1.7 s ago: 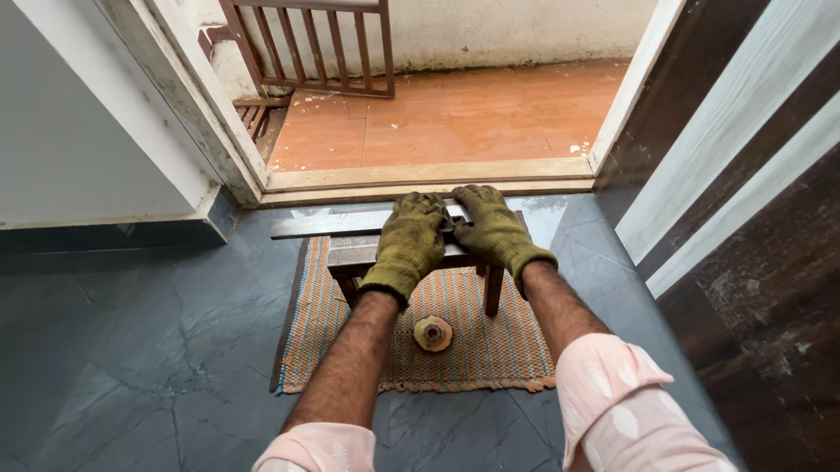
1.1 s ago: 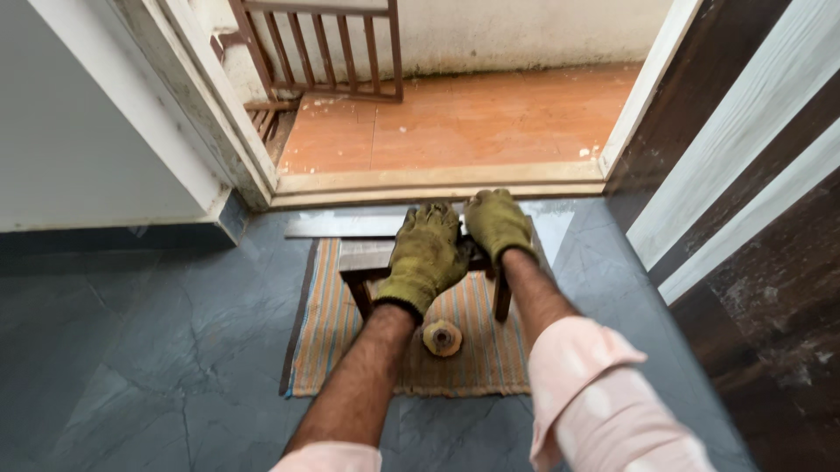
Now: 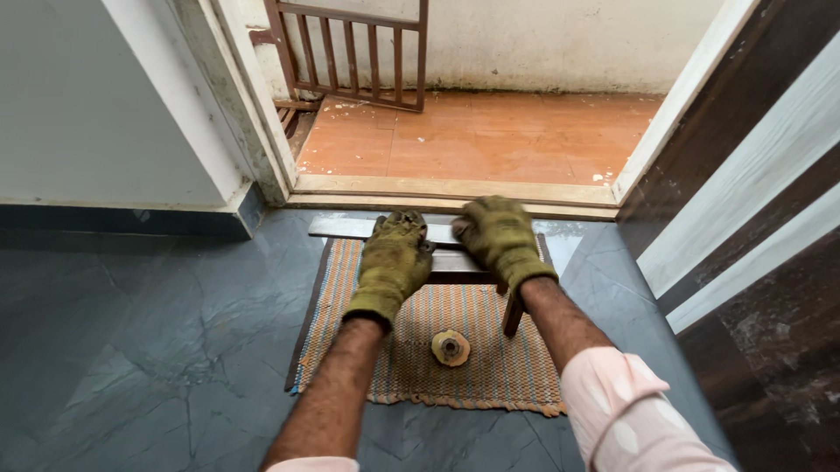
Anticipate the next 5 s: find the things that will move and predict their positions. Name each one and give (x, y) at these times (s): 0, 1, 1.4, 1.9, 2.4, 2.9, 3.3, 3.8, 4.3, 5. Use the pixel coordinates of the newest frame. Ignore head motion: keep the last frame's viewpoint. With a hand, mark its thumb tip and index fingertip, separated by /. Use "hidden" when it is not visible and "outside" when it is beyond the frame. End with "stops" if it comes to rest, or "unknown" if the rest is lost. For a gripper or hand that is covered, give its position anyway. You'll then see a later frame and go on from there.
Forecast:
flat metal bar: (415, 233) (417, 232) (418, 227) (452, 229) (507, 223) (495, 229) stops
folded brown sandpaper: hidden (463, 235) (443, 227) (413, 214) (381, 201) hidden hidden hidden hidden hidden
left hand: (431, 242)/(421, 213) (438, 234)/(435, 213) (392, 231)/(376, 210) (373, 236)/(361, 218) (384, 214)/(379, 196) (424, 252)/(408, 223) (393, 249)/(399, 227) (391, 266)/(407, 246) (382, 227)/(381, 209) (390, 259)/(395, 220)
right hand: (458, 219)/(468, 215) (460, 241)/(457, 218) (454, 242)/(456, 217) (501, 240)/(494, 218) (452, 194)/(457, 187) (447, 211)/(460, 217) (444, 218)/(455, 221) (436, 212)/(456, 228) (438, 212)/(456, 242) (440, 210)/(451, 230)

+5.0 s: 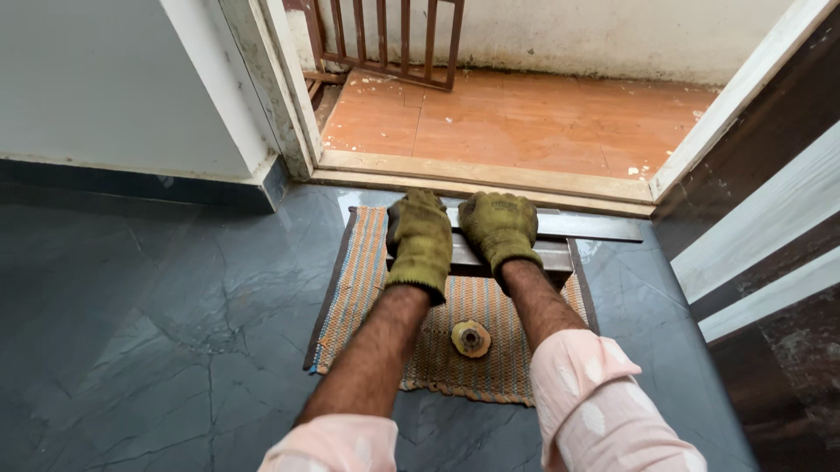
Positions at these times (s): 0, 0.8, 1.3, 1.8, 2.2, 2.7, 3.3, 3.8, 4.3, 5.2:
folded brown sandpaper: hidden hidden hidden hidden (407, 222) (428, 223) (432, 220) (439, 223) (425, 212) (431, 213)
left hand: (411, 247)/(419, 205) (417, 253)/(431, 216) (412, 258)/(416, 230) (404, 246)/(399, 219) (402, 233)/(382, 241) (405, 260)/(412, 240) (432, 219)/(406, 231) (431, 238)/(405, 243) (400, 245)/(407, 225) (405, 259)/(410, 231)

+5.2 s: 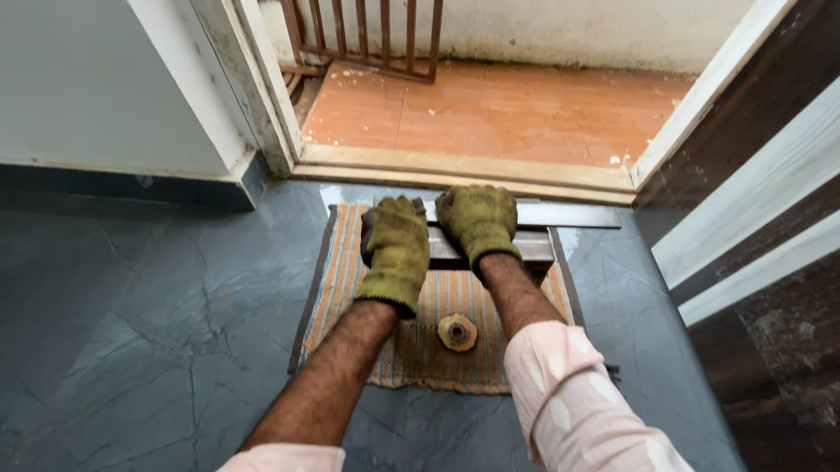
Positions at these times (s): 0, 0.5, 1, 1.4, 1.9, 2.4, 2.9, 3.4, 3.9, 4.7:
flat metal bar: (501, 212) (503, 213) (501, 211) (499, 212) (501, 214) (507, 210) (507, 212) (504, 210) (441, 215) (411, 216)
folded brown sandpaper: (417, 206) (413, 208) (406, 201) (403, 201) (407, 202) (371, 203) (331, 205) (601, 171) (635, 223) (569, 229)
left hand: (392, 253)/(396, 225) (379, 225)/(379, 196) (380, 232)/(376, 217) (385, 218)/(379, 222) (383, 234)/(380, 225) (363, 200)/(345, 213) (331, 209)/(332, 213) (514, 216)/(486, 165) (424, 221)/(424, 206) (478, 227)/(461, 190)
right hand: (446, 196)/(461, 222) (445, 194)/(462, 215) (446, 193)/(461, 212) (443, 192)/(457, 211) (445, 197)/(461, 219) (443, 195)/(455, 206) (371, 256)/(367, 216) (605, 184)/(603, 180) (630, 227)/(644, 225) (572, 243)/(566, 211)

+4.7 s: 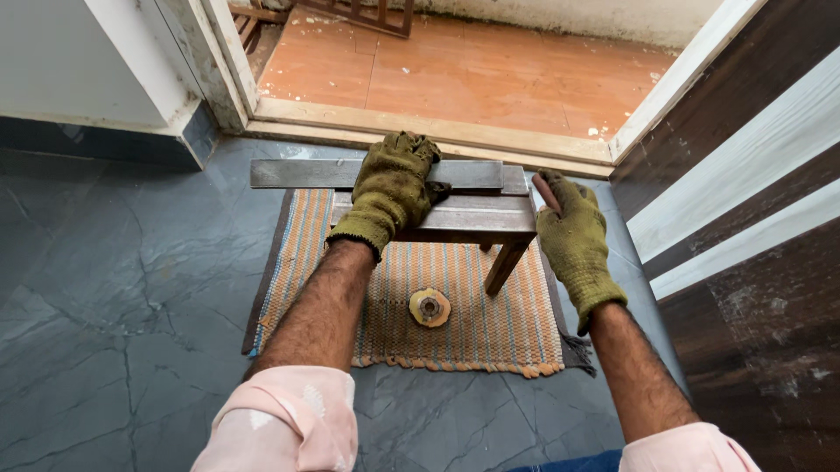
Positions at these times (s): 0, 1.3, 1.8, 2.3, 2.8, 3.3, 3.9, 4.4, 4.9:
folded brown sandpaper: (546, 193) (496, 177) (489, 172) (485, 175) (487, 176) (484, 174) (488, 166) (492, 162) (487, 159)
left hand: (451, 189)/(433, 148) (461, 188)/(432, 148) (448, 188)/(428, 154) (455, 182)/(429, 146) (457, 184)/(427, 144) (462, 181)/(428, 150) (455, 186)/(425, 160) stops
right hand: (548, 208)/(544, 174) (495, 184)/(491, 163) (499, 192)/(486, 174) (512, 201)/(487, 175) (517, 196)/(489, 166) (501, 194)/(485, 168) (495, 196)/(484, 172) (495, 199)/(481, 166) (483, 191)/(480, 164)

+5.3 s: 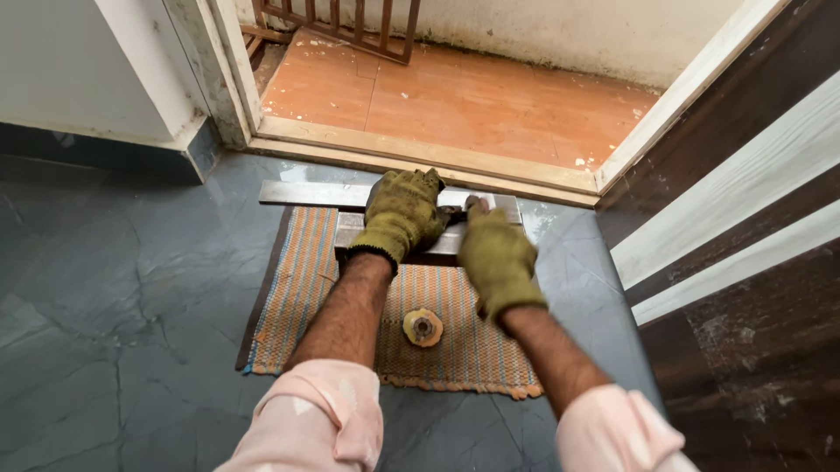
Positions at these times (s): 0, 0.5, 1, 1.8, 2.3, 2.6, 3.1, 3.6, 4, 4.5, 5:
folded brown sandpaper: (476, 205) (528, 198) (491, 188) (502, 176) (484, 182) (490, 180) (484, 189) (484, 188) (487, 195) (492, 192) (474, 198)
left hand: (447, 208)/(426, 185) (464, 215)/(435, 181) (462, 209)/(438, 179) (463, 207)/(436, 178) (463, 209)/(437, 179) (463, 209)/(438, 183) (458, 210)/(438, 190) (457, 208)/(443, 188) (460, 206)/(440, 181) (455, 209)/(438, 189) (458, 205)/(444, 180)
right hand: (485, 222)/(489, 189) (522, 213)/(524, 174) (494, 192)/(500, 168) (500, 189)/(503, 174) (477, 181)/(491, 180) (483, 180)/(492, 177) (493, 213)/(482, 193) (503, 215)/(480, 186) (506, 221)/(482, 198) (512, 225)/(486, 193) (493, 211)/(479, 199)

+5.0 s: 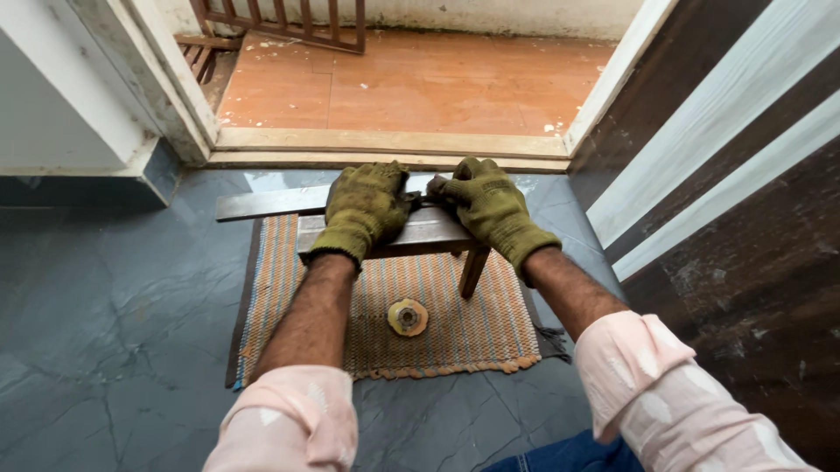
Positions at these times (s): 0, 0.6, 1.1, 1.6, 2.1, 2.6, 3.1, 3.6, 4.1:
folded brown sandpaper: (437, 187) (429, 191) (448, 179) (439, 186) (432, 183) (479, 195) (429, 199) (443, 190) (456, 184)
right hand: (458, 198)/(442, 188) (449, 186)/(432, 180) (437, 185)/(427, 178) (449, 194)/(437, 184) (447, 180)/(436, 177) (479, 187)/(477, 177) (464, 211)/(448, 185) (459, 218)/(444, 190) (458, 205)/(446, 183)

